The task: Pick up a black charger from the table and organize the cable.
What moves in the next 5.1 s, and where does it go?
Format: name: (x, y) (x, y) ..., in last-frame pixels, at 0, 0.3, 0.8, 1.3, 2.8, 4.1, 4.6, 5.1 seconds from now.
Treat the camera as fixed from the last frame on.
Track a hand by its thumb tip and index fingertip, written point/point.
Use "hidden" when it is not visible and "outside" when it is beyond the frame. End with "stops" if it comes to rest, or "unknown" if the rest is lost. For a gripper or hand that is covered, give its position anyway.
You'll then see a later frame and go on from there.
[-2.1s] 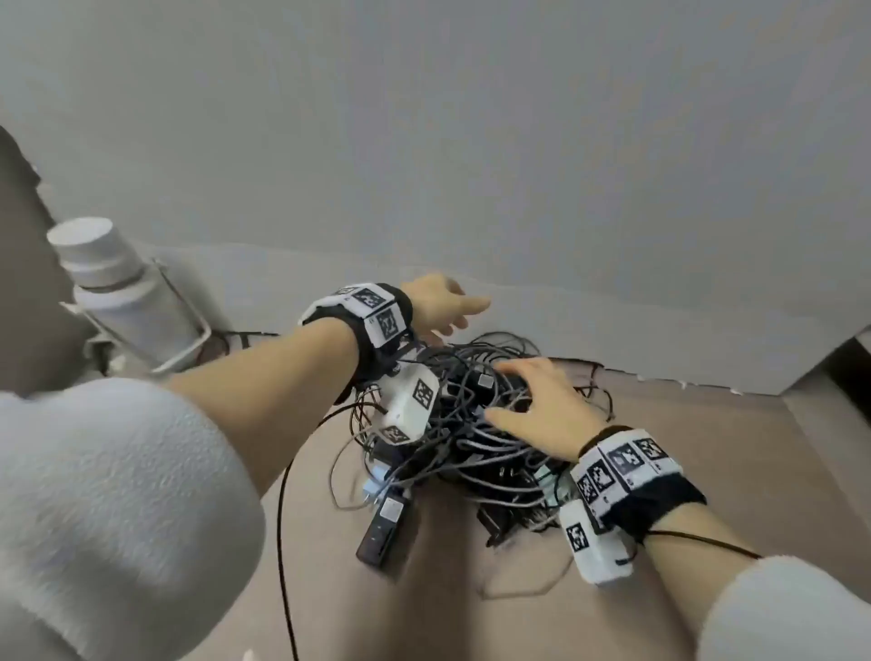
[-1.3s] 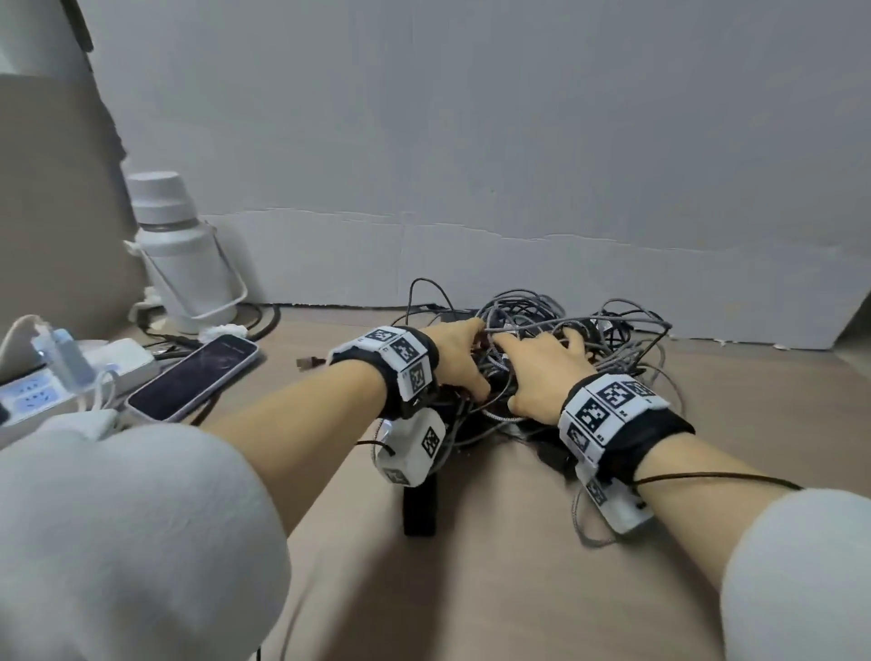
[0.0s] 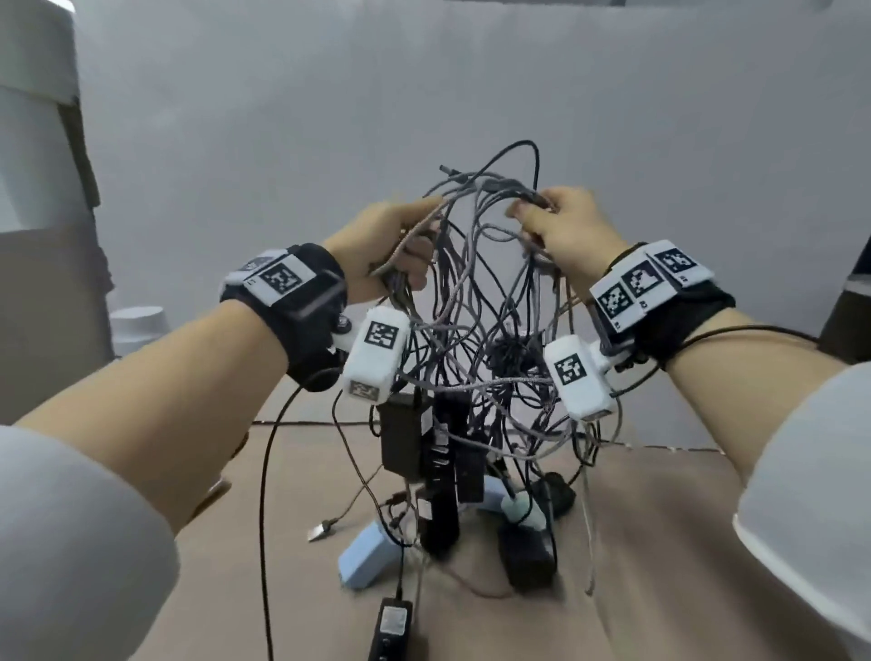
tangled bundle of cables and chargers: (476, 382) (472, 396) (477, 400) (487, 415) (505, 444) (483, 464) (503, 493) (503, 493)
black charger with cable: hidden hidden hidden hidden (526, 415) (427, 289) (468, 266) (440, 282)
left hand: (439, 206)/(432, 230) (438, 239)/(443, 244) (469, 225)/(470, 230) (495, 231)/(505, 220) (526, 325)/(525, 337) (456, 186)/(468, 211) (498, 129)/(512, 167) (441, 178)/(461, 196)
right hand: (516, 207)/(508, 218) (514, 271)/(511, 282) (566, 270)/(558, 241) (451, 315)/(503, 258) (543, 278)/(543, 283) (519, 367)/(549, 368) (480, 328)/(473, 338) (541, 282)/(532, 295)

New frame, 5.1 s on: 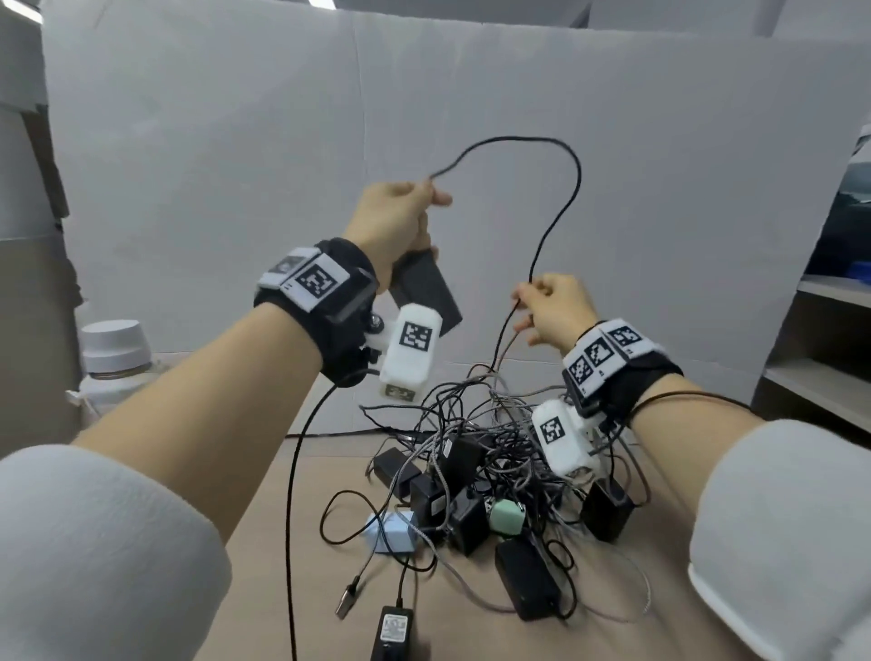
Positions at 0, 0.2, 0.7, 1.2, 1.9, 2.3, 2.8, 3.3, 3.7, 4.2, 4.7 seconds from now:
black charger with cable: (426, 290) (438, 336) (453, 318) (404, 328) (467, 365) (519, 356) (564, 375) (564, 379) (523, 358) (549, 342) (498, 321)
left hand: (426, 189)/(446, 207) (497, 258)/(491, 276) (472, 218)/(479, 243) (426, 235)/(433, 261) (519, 270)/(531, 295) (547, 250)/(553, 278) (599, 283)/(608, 307) (631, 296)/(621, 323) (604, 326)/(599, 338) (640, 281)/(621, 320) (515, 236)/(526, 264)
right hand: (523, 289)/(515, 301) (520, 213)/(508, 229) (491, 307)/(481, 301) (476, 367)/(475, 381) (545, 213)/(531, 228) (570, 248)/(569, 264) (597, 354)/(598, 359) (621, 338)/(617, 342) (783, 353)/(786, 355) (624, 311)/(619, 285) (674, 331)/(678, 352)

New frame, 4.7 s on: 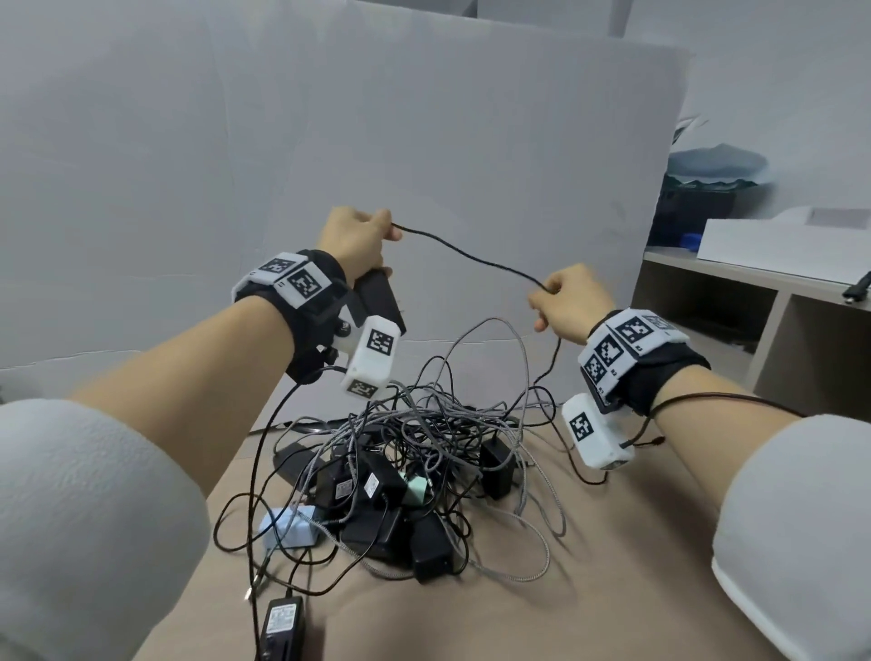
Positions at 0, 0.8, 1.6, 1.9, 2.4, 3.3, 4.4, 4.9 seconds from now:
black charger with cable: (377, 300) (408, 360) (401, 296) (421, 331) (387, 390) (314, 393) (347, 406) (364, 418)
left hand: (384, 214)/(396, 241) (461, 277)/(456, 300) (397, 269)/(408, 287) (394, 320)/(423, 366) (387, 385)/(391, 368) (320, 393)/(300, 364) (338, 413)/(345, 396) (347, 415)/(362, 407)
right hand: (535, 297)/(540, 316) (452, 259)/(449, 269) (442, 314)/(434, 254) (424, 352)/(436, 332) (395, 401)/(404, 399) (378, 413)/(376, 428) (400, 387)/(396, 390) (399, 382)/(391, 386)

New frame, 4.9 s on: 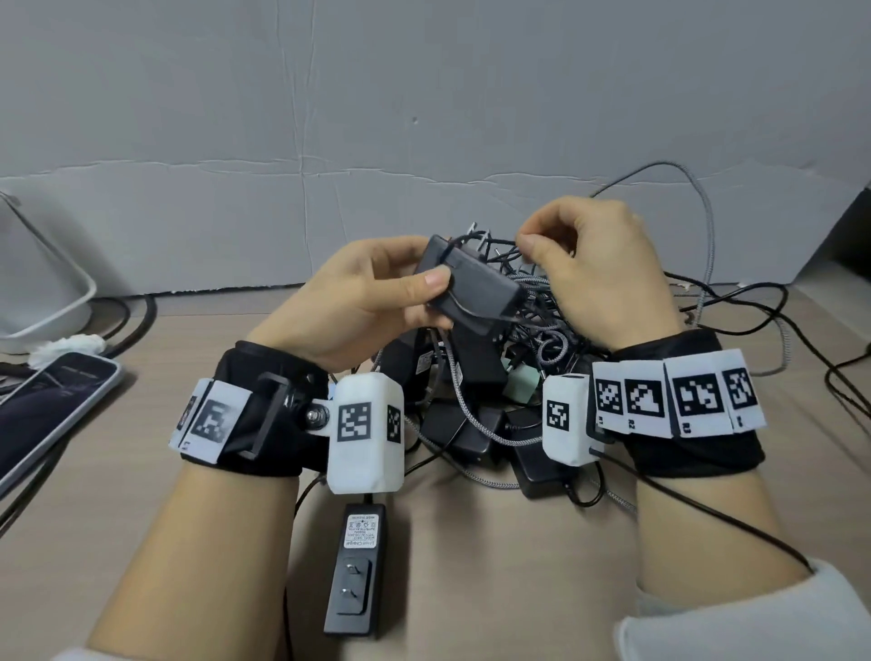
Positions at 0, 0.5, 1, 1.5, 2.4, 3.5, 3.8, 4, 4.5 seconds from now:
black charger with cable: (470, 286) (385, 205) (497, 283) (514, 290) (426, 245) (418, 191) (414, 221) (423, 248) (490, 308)
left hand: (446, 281)/(465, 269) (373, 209)/(391, 213) (481, 279)/(477, 238) (470, 279)/(502, 263) (428, 241)/(411, 212) (371, 183)/(407, 185) (374, 200)/(385, 210) (397, 227)/(386, 206) (453, 270)/(479, 262)
right hand: (525, 236)/(515, 241) (517, 311)/(485, 302) (504, 229)/(492, 250) (545, 222)/(536, 243) (426, 307)/(434, 330) (471, 329)/(470, 354) (448, 357)/(403, 343) (480, 287)/(429, 255) (526, 225)/(505, 228)

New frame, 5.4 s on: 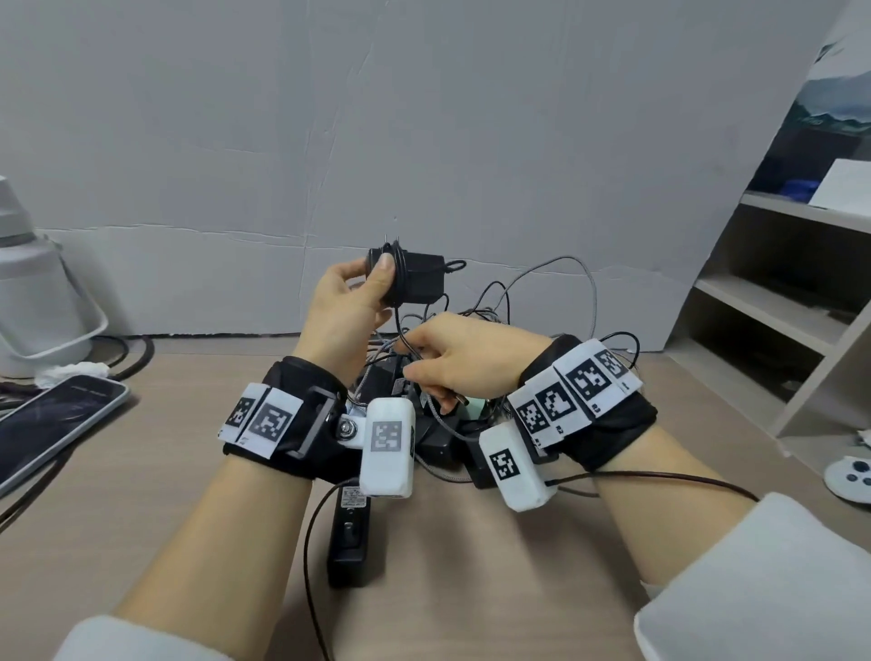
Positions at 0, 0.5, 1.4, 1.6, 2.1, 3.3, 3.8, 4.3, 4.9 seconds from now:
black charger with cable: (408, 275) (432, 313) (437, 325) (437, 325) (441, 323) (446, 334) (432, 308) (426, 294) (415, 302)
left hand: (386, 257)/(379, 265) (414, 273)/(419, 269) (428, 310)/(412, 321) (422, 304)/(415, 315) (423, 306)/(423, 313) (435, 313)/(436, 314) (423, 289)/(419, 294) (446, 297)/(422, 296) (428, 306)/(405, 286)
right hand: (410, 365)/(413, 372) (447, 277)/(453, 287) (442, 276)/(461, 303) (421, 315)/(453, 309) (448, 302)/(464, 309) (442, 281)/(456, 282) (468, 287)/(461, 285) (424, 318)/(455, 299) (466, 287)/(460, 308)

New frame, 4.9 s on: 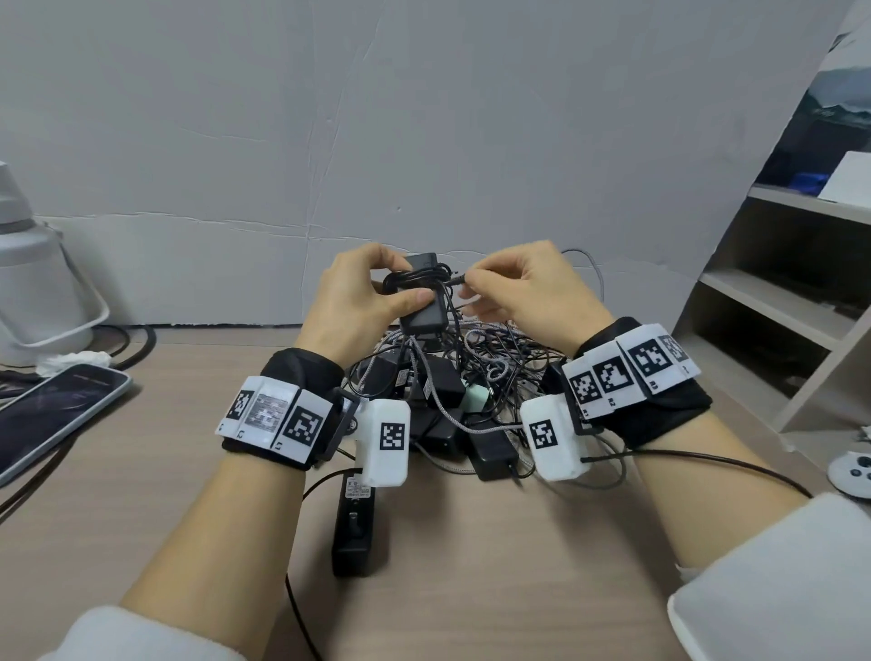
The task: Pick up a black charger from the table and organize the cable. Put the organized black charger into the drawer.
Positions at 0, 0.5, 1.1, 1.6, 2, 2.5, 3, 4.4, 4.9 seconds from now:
black charger with cable: (421, 292) (447, 309) (483, 311) (543, 322) (776, 383) outside outside outside outside
left hand: (434, 297)/(411, 275) (426, 272)/(441, 278) (457, 305)/(469, 263) (545, 289)/(543, 263) (788, 376)/(782, 339) outside outside outside outside
right hand: (473, 277)/(466, 299) (482, 255)/(475, 262) (493, 258)/(493, 280) (531, 281)/(541, 287) (782, 346)/(768, 345) outside outside outside outside

